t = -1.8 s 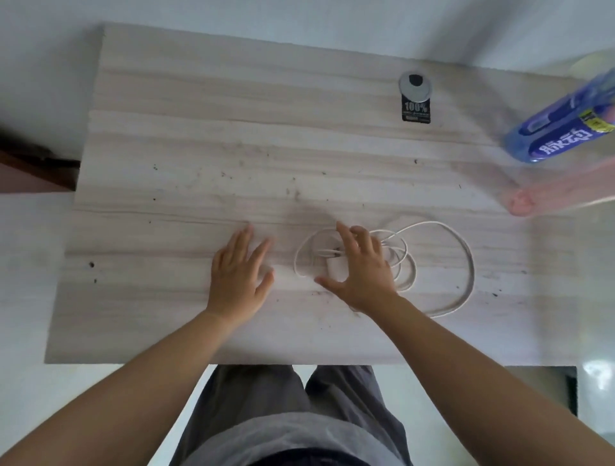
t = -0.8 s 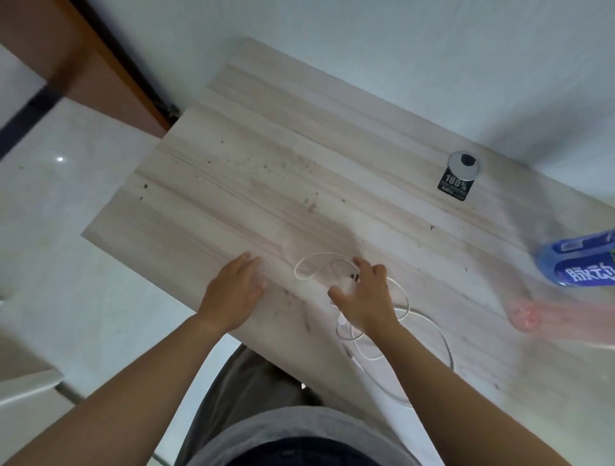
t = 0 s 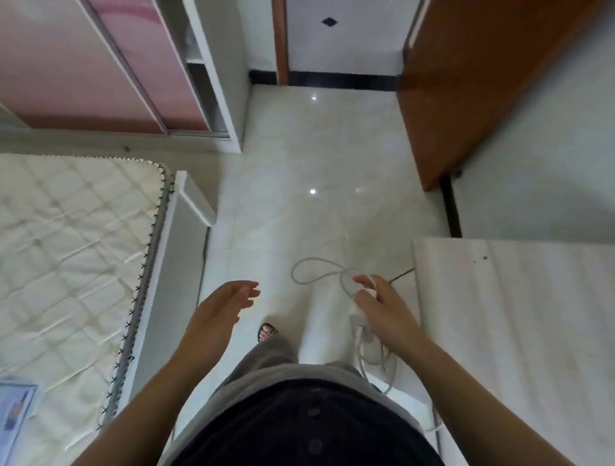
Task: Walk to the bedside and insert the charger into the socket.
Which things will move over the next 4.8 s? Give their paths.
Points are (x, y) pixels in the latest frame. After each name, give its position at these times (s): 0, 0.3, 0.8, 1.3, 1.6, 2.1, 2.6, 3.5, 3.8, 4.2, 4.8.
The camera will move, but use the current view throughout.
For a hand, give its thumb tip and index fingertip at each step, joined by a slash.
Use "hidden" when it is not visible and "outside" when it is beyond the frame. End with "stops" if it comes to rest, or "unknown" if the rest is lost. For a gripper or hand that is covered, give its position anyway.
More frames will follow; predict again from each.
white charger with cable: (361, 322) (275, 226) (246, 67) outside outside outside outside outside outside outside outside
left hand: (244, 284)/(261, 285) (136, 240)/(158, 237) (160, 76)/(175, 76) (96, 18)/(105, 15) outside outside outside outside outside outside outside
right hand: (357, 290)/(351, 277) (281, 215)/(273, 206) (252, 79)/(248, 73) (176, 10)/(170, 5) outside outside outside outside outside outside outside

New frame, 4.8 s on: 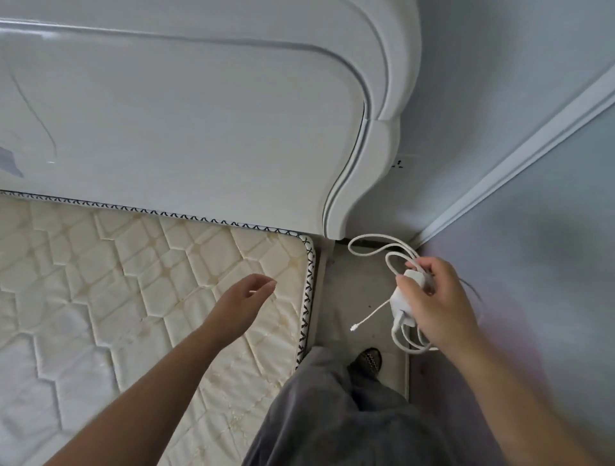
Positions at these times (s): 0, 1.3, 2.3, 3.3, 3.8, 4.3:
white charger with cable: (406, 296) (347, 256) (407, 206) (396, 190) (397, 187) (398, 183)
left hand: (272, 281)/(278, 285) (347, 264)/(349, 260) (381, 247)/(383, 256) (360, 239)/(368, 236) (356, 235)/(363, 232) (355, 232)/(362, 229)
right hand: (398, 275)/(406, 267) (373, 263)/(377, 266) (406, 204)/(405, 199) (395, 179)/(397, 185) (388, 183)/(390, 183) (390, 178)/(390, 182)

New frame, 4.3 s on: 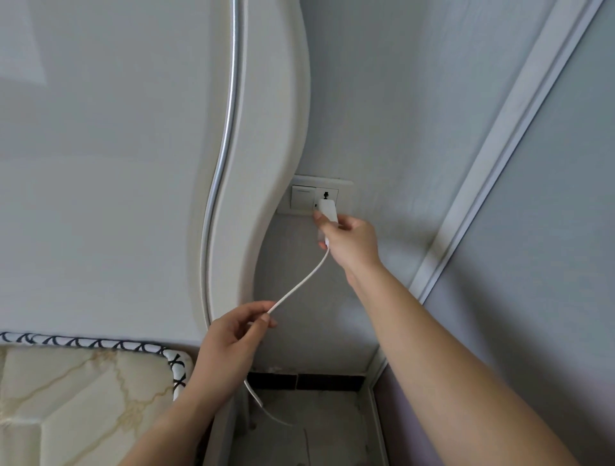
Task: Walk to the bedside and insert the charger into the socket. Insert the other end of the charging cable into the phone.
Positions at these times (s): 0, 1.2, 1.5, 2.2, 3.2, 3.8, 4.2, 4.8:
white charger with cable: (328, 213) (307, 297) (237, 278) hidden hidden hidden hidden hidden
left hand: (264, 314)/(276, 305) (273, 355)/(287, 353) (219, 306)/(243, 310) (304, 207)/(322, 202) unknown
right hand: (314, 211)/(317, 221) (313, 269)/(315, 267) (288, 316)/(283, 303) unknown

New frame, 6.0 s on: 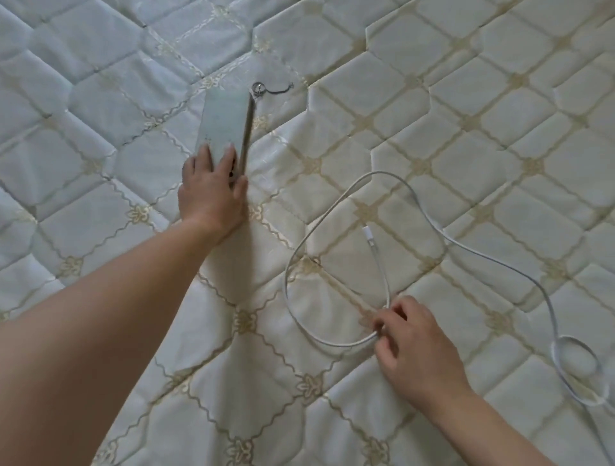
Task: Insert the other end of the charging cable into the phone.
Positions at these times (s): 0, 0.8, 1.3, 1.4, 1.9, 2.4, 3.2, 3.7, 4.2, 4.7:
white charger with cable: (370, 334) (379, 307) (471, 343) (564, 347) (512, 408) (513, 445) (500, 445) outside outside outside
pale green phone with charm: (225, 133) (243, 240) (280, 341) (286, 348) (285, 351) (326, 422) (360, 387) (391, 435) stops
left hand: (244, 176)/(227, 145) (268, 259)/(229, 218) (307, 380)/(256, 334) (324, 410)/(278, 351) (292, 400)/(314, 334) (348, 405)/(327, 399) (378, 454)/(418, 387) outside/(420, 398) outside/(424, 396) outside/(424, 395)
right hand: (379, 339)/(376, 332) (372, 313)/(381, 302) (472, 356)/(472, 341) (560, 360)/(564, 342) (516, 425)/(510, 411) (511, 450)/(518, 456) (501, 446)/(505, 454) outside outside outside

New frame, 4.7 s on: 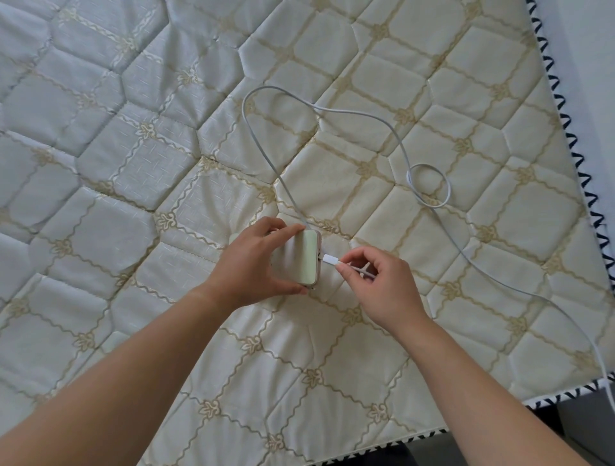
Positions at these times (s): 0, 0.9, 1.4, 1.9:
white charger with cable: (335, 261) (333, 251) (362, 248) (353, 239)
pale green phone with charm: (285, 256) (275, 252) (276, 253) (290, 223)
left hand: (307, 292)/(302, 225) (308, 283)/(302, 224) (257, 283)/(246, 234) (262, 235)/(249, 198)
right hand: (337, 263)/(339, 265) (335, 250)/(340, 253) (305, 279)/(310, 223) (329, 238)/(330, 235)

